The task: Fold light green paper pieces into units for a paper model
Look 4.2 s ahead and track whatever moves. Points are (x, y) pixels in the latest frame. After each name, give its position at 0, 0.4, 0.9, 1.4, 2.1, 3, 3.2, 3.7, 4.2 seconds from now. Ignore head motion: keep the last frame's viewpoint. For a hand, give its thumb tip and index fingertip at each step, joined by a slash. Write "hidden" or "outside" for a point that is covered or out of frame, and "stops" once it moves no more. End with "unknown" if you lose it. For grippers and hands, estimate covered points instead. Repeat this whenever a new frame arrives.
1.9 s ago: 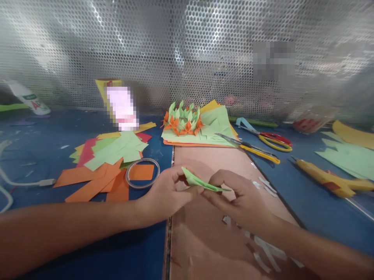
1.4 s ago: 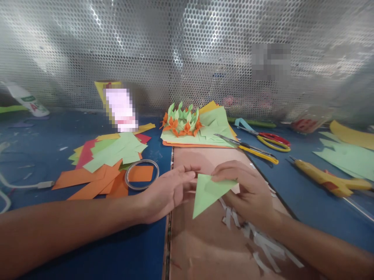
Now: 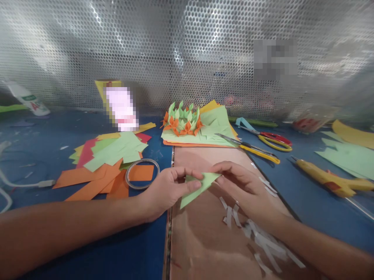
left hand: (204, 184)/(202, 179) (202, 183)/(202, 180) (202, 184)/(201, 181) (205, 184)/(198, 170) (205, 190)/(202, 182) (207, 198)/(205, 184) (206, 200)/(205, 185) (206, 205)/(207, 187) (206, 198)/(200, 178)
right hand: (217, 176)/(211, 173) (214, 178)/(211, 177) (212, 178)/(211, 178) (213, 184)/(211, 183) (211, 184)/(211, 184) (206, 188)/(208, 189) (206, 188)/(208, 192) (203, 189)/(207, 195) (210, 190)/(204, 187)

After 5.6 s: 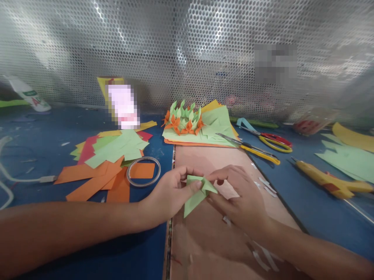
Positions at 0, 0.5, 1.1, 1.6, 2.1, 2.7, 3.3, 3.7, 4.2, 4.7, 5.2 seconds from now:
left hand: (205, 182)/(204, 178) (206, 181)/(203, 184) (204, 184)/(200, 189) (207, 184)/(206, 184) (207, 189)/(206, 184) (211, 198)/(203, 185) (207, 202)/(202, 186) (210, 195)/(202, 184) (209, 192)/(201, 180) (208, 194)/(202, 179) (209, 197)/(206, 179)
right hand: (209, 185)/(209, 184) (210, 190)/(209, 186) (213, 189)/(209, 191) (214, 185)/(210, 187) (211, 188)/(211, 187) (211, 187)/(211, 187) (207, 188)/(210, 187) (208, 187)/(208, 185) (210, 188)/(205, 184) (213, 190)/(204, 190) (212, 191)/(205, 191)

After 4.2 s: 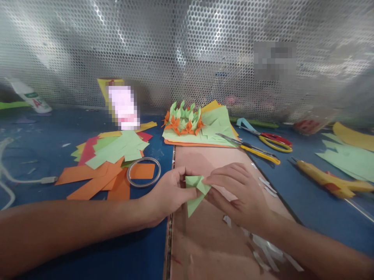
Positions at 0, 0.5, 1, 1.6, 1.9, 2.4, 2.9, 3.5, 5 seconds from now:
light green folded paper: (196, 191) (196, 193) (196, 193) (196, 195) (196, 195) (197, 197) (200, 198) (203, 201) (204, 207)
left hand: (208, 192)/(201, 180) (208, 194)/(202, 179) (209, 197)/(206, 179) (209, 199)/(205, 180) (208, 199)/(204, 180) (208, 190)/(204, 179) (208, 191)/(201, 178) (213, 198)/(208, 190) (211, 191)/(203, 192)
right hand: (210, 188)/(204, 184) (213, 190)/(204, 190) (212, 191)/(205, 191) (215, 193)/(207, 195) (218, 192)/(211, 198) (220, 194)/(210, 198) (209, 186)/(214, 192) (213, 186)/(217, 194) (212, 173)/(212, 189)

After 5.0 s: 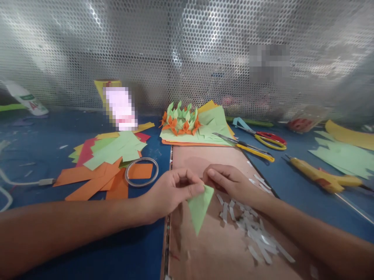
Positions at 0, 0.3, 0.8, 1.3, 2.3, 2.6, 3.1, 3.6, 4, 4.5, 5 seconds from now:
light green folded paper: (200, 204) (200, 192) (202, 189) (201, 191) (201, 193) (201, 193) (201, 198) (202, 200) (205, 198) (206, 204) (205, 199)
left hand: (206, 188)/(199, 189) (201, 179)/(196, 178) (203, 181)/(197, 180) (204, 185)/(195, 183) (204, 184)/(196, 182) (201, 178)/(195, 183) (202, 184)/(194, 184) (204, 189)/(195, 188) (206, 192)/(199, 187) (206, 194)/(199, 187) (204, 188)/(201, 183)
right hand: (207, 171)/(208, 187) (207, 188)/(216, 195) (206, 183)/(214, 191) (205, 186)/(212, 192) (203, 188)/(211, 194) (204, 189)/(210, 194) (204, 185)/(211, 197) (204, 185)/(211, 199) (207, 181)/(211, 196) (207, 183)/(214, 198) (208, 178)/(210, 192)

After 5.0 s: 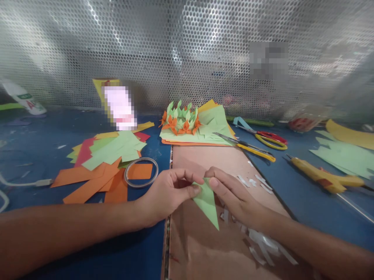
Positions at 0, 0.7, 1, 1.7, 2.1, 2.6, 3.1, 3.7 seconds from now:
light green folded paper: (206, 200) (204, 191) (204, 197) (194, 171) (194, 172) (192, 169) stops
left hand: (204, 189)/(201, 184) (204, 188)/(196, 174) (209, 193)/(190, 211) (196, 167)/(205, 174) (195, 168)/(203, 174) (193, 166)/(202, 168) stops
right hand: (209, 178)/(211, 193) (208, 183)/(217, 195) (207, 187)/(215, 198) (208, 176)/(209, 170) (209, 178)/(211, 174) (207, 181)/(210, 180) (208, 178)/(204, 173) (214, 172)/(206, 171)

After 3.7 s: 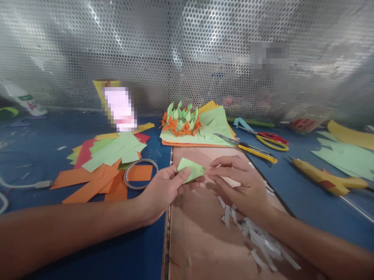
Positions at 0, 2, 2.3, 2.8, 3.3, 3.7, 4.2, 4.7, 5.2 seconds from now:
light green folded paper: (191, 170) (194, 178) (193, 176) (194, 178) (194, 180) (193, 176) (193, 179) stops
left hand: (193, 168)/(202, 170) (204, 186)/(205, 189) (203, 182)/(203, 185) (207, 188)/(204, 191) (209, 192)/(206, 191) (204, 190)/(202, 188) (207, 193)/(204, 189) (207, 195)/(205, 190) (209, 197)/(206, 190)
right hand: (215, 174)/(207, 173) (204, 184)/(201, 188) (201, 188)/(203, 188) (201, 188)/(202, 190) (201, 186)/(201, 192) (202, 186)/(202, 190) (201, 188)/(202, 194) stops

